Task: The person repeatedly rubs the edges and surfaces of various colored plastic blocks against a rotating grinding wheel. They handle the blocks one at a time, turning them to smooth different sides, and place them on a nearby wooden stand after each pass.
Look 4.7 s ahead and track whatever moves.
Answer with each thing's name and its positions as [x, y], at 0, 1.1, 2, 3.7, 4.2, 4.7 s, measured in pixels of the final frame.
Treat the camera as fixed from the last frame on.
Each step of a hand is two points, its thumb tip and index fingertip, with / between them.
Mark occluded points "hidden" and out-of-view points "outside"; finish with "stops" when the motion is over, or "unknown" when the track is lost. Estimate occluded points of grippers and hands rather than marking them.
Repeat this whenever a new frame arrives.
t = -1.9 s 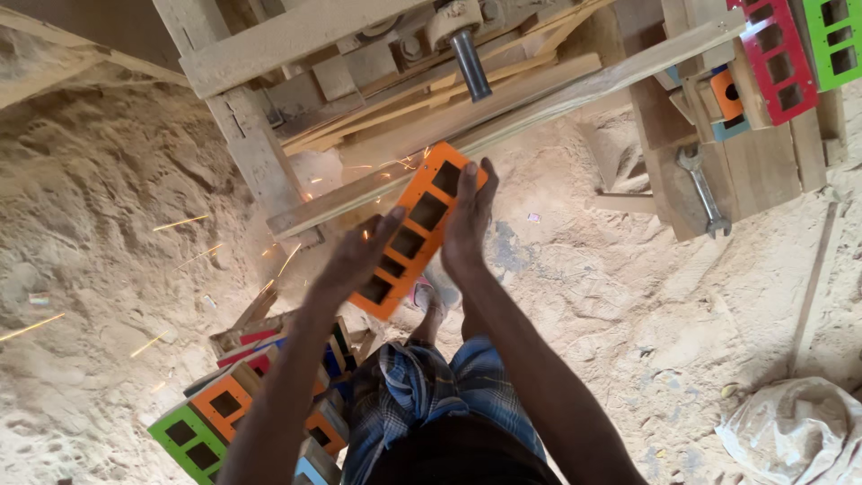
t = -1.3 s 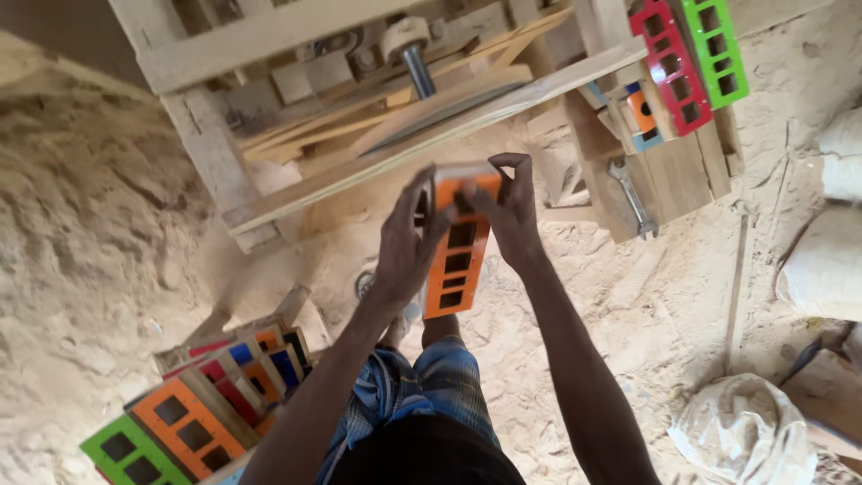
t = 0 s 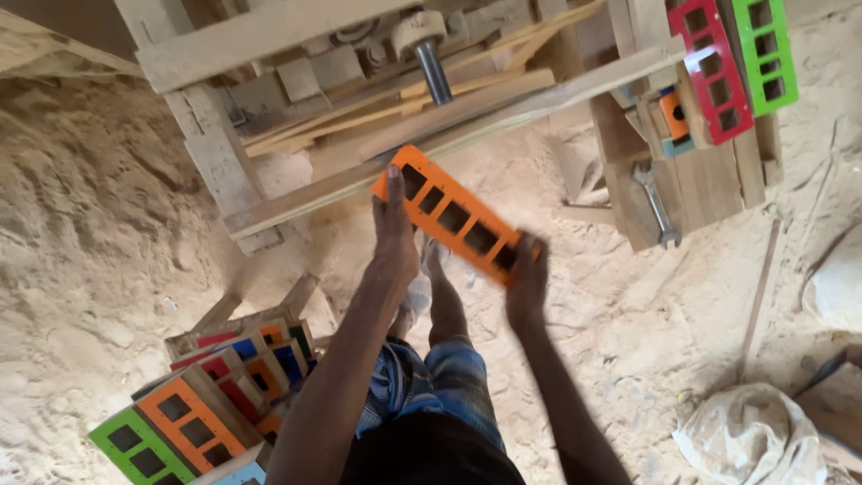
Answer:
orange block with five cutouts: [454, 217] [430, 232] [447, 225] [744, 39] stops
light blue block with five cutouts: [242, 472] [242, 472] [242, 472] [242, 472] outside [325, 429]
left hand: [395, 164]/[402, 164] [406, 211]/[407, 219] [433, 238]/[433, 248] [291, 445]/[287, 443] outside outside
right hand: [531, 232]/[519, 228] [456, 171]/[466, 143] [466, 163]/[489, 160] [756, 134]/[768, 132] unknown

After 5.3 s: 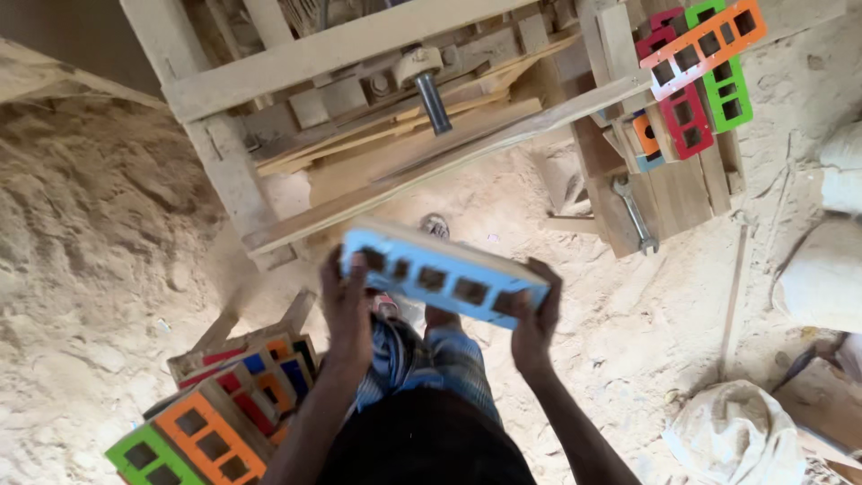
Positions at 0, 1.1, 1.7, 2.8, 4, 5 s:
light blue block with five cutouts: [444, 279] [430, 257] [467, 242] [418, 265] [445, 257] [483, 216]
left hand: [356, 262]/[357, 248] [391, 208]/[392, 217] [412, 221]/[418, 218] [401, 259]/[392, 281] [392, 222]/[399, 218] [415, 218]/[426, 214]
right hand: [523, 292]/[530, 272] [486, 306]/[480, 296] [502, 218]/[520, 197] [439, 202]/[454, 203] [504, 298]/[510, 283] [552, 200]/[558, 202]

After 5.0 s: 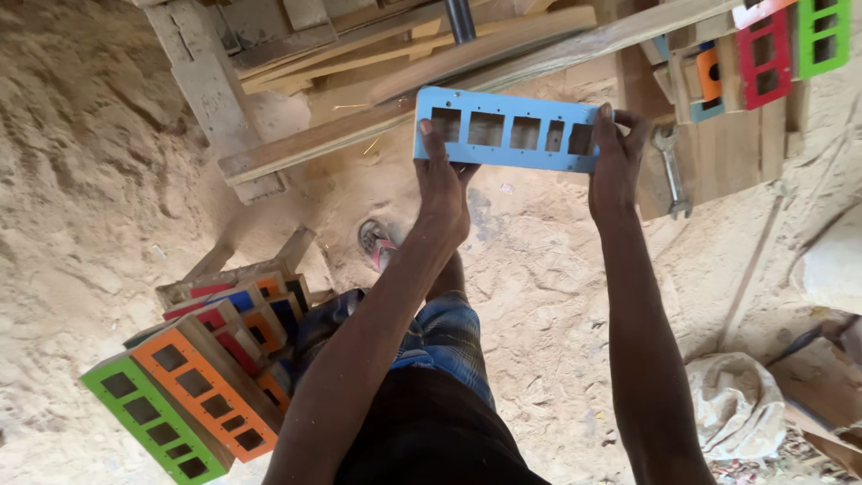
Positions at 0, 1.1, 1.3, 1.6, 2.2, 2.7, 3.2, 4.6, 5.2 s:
light blue block with five cutouts: [512, 131] [406, 177] [426, 195] [440, 252] [690, 258] outside stops
orange block with five cutouts: [205, 395] [205, 395] [205, 395] [205, 395] hidden hidden [252, 384] [531, 148] [518, 148]
left hand: [425, 132]/[437, 125] [390, 164]/[375, 194] [420, 190]/[408, 193] [439, 178]/[414, 143] [584, 221]/[557, 159] [298, 337]/[273, 328] [230, 373]/[184, 389] [496, 125]/[456, 88] [468, 73]/[455, 90]
right hand: [606, 111]/[611, 114] [469, 133]/[485, 120] [465, 118]/[486, 109] [472, 143]/[487, 137] [646, 227]/[647, 202] [797, 83]/[811, 79] [590, 230]/[598, 230] [606, 201]/[584, 193] [591, 187]/[588, 174]

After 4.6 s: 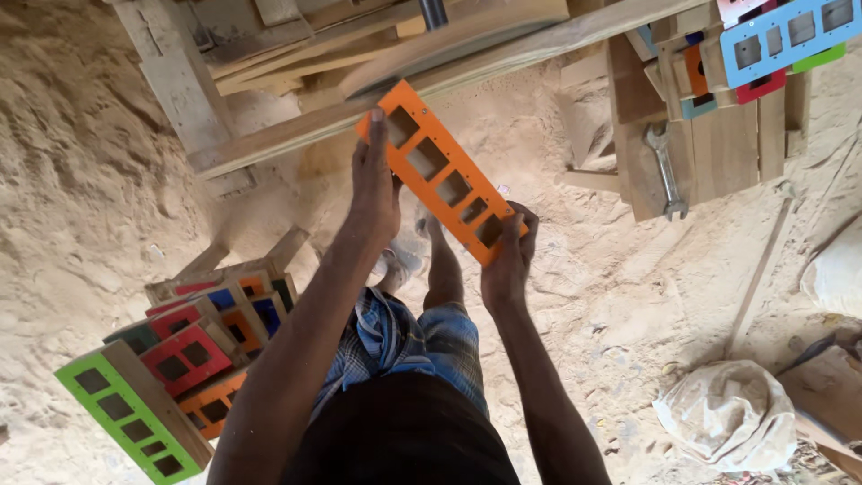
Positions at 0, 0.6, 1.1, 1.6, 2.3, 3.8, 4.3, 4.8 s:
orange block with five cutouts: [442, 171] [437, 171] [484, 127] [422, 201] [356, 171] [438, 168] [428, 172] [471, 125]
left hand: [402, 151]/[374, 114] [379, 101]/[385, 113] [392, 116]/[406, 112] [403, 149]/[407, 153] [331, 160]/[328, 189] [377, 111]/[380, 122] [379, 105]/[396, 115] [392, 117]/[414, 111]
right hand: [521, 222]/[505, 213] [505, 209]/[507, 195] [569, 125]/[574, 132] [439, 131]/[445, 91] [420, 121]/[439, 116] [505, 227]/[501, 213] [503, 225]/[496, 215] [565, 104]/[580, 102]

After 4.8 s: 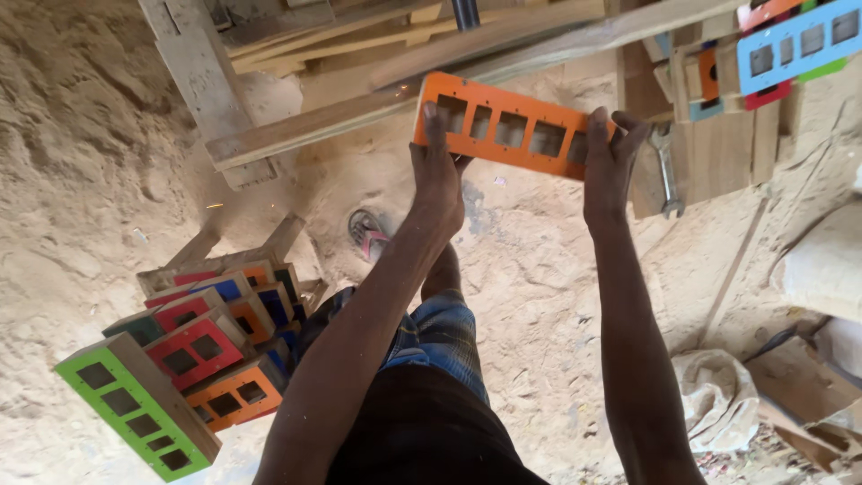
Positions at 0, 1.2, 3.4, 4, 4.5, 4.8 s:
orange block with five cutouts: [517, 129] [427, 182] hidden outside stops
green block with five cutouts: [132, 414] [132, 414] outside [313, 376] [509, 167] [521, 153]
left hand: [432, 114]/[446, 108] [405, 189]/[393, 184] [233, 412]/[182, 439] [286, 275]/[200, 229] [443, 126]/[428, 107] [448, 95]/[443, 101]
right hand: [605, 114]/[615, 112] [475, 117]/[490, 110] [681, 180]/[684, 159] [443, 362]/[466, 305] [569, 216]/[554, 212] [587, 188]/[570, 185]

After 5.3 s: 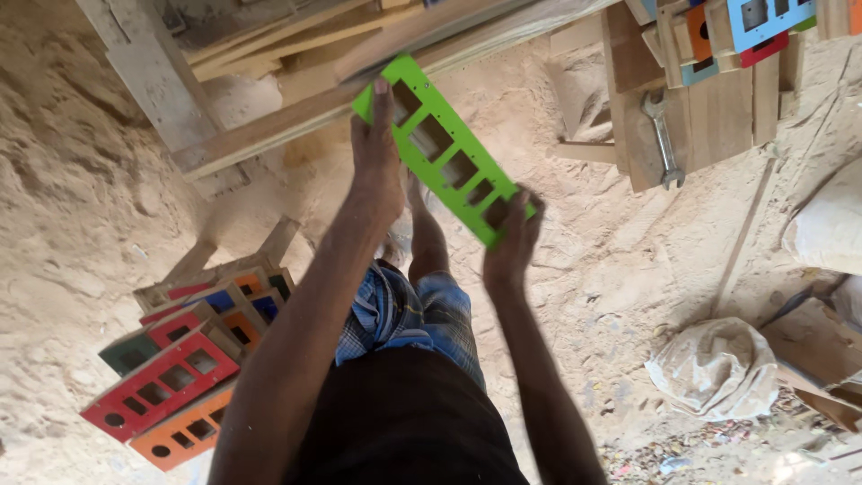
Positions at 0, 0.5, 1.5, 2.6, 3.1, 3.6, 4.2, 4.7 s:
green block with five cutouts: [443, 150] [494, 123] [376, 157] [511, 208] [454, 152] [436, 151] [484, 103] [409, 158]
left hand: [383, 86]/[375, 102] [418, 101]/[429, 96] [356, 144]/[344, 171] [402, 202]/[353, 146] [388, 104]/[383, 97] [381, 87]/[371, 100] [395, 98]/[409, 89] [385, 138]/[388, 162]
right hand: [523, 198]/[512, 192] [567, 89]/[591, 69] [451, 100]/[461, 87] [600, 173]/[623, 120] [532, 209]/[529, 188] [527, 192]/[508, 180] [580, 80]/[594, 71] [457, 103]/[469, 70]

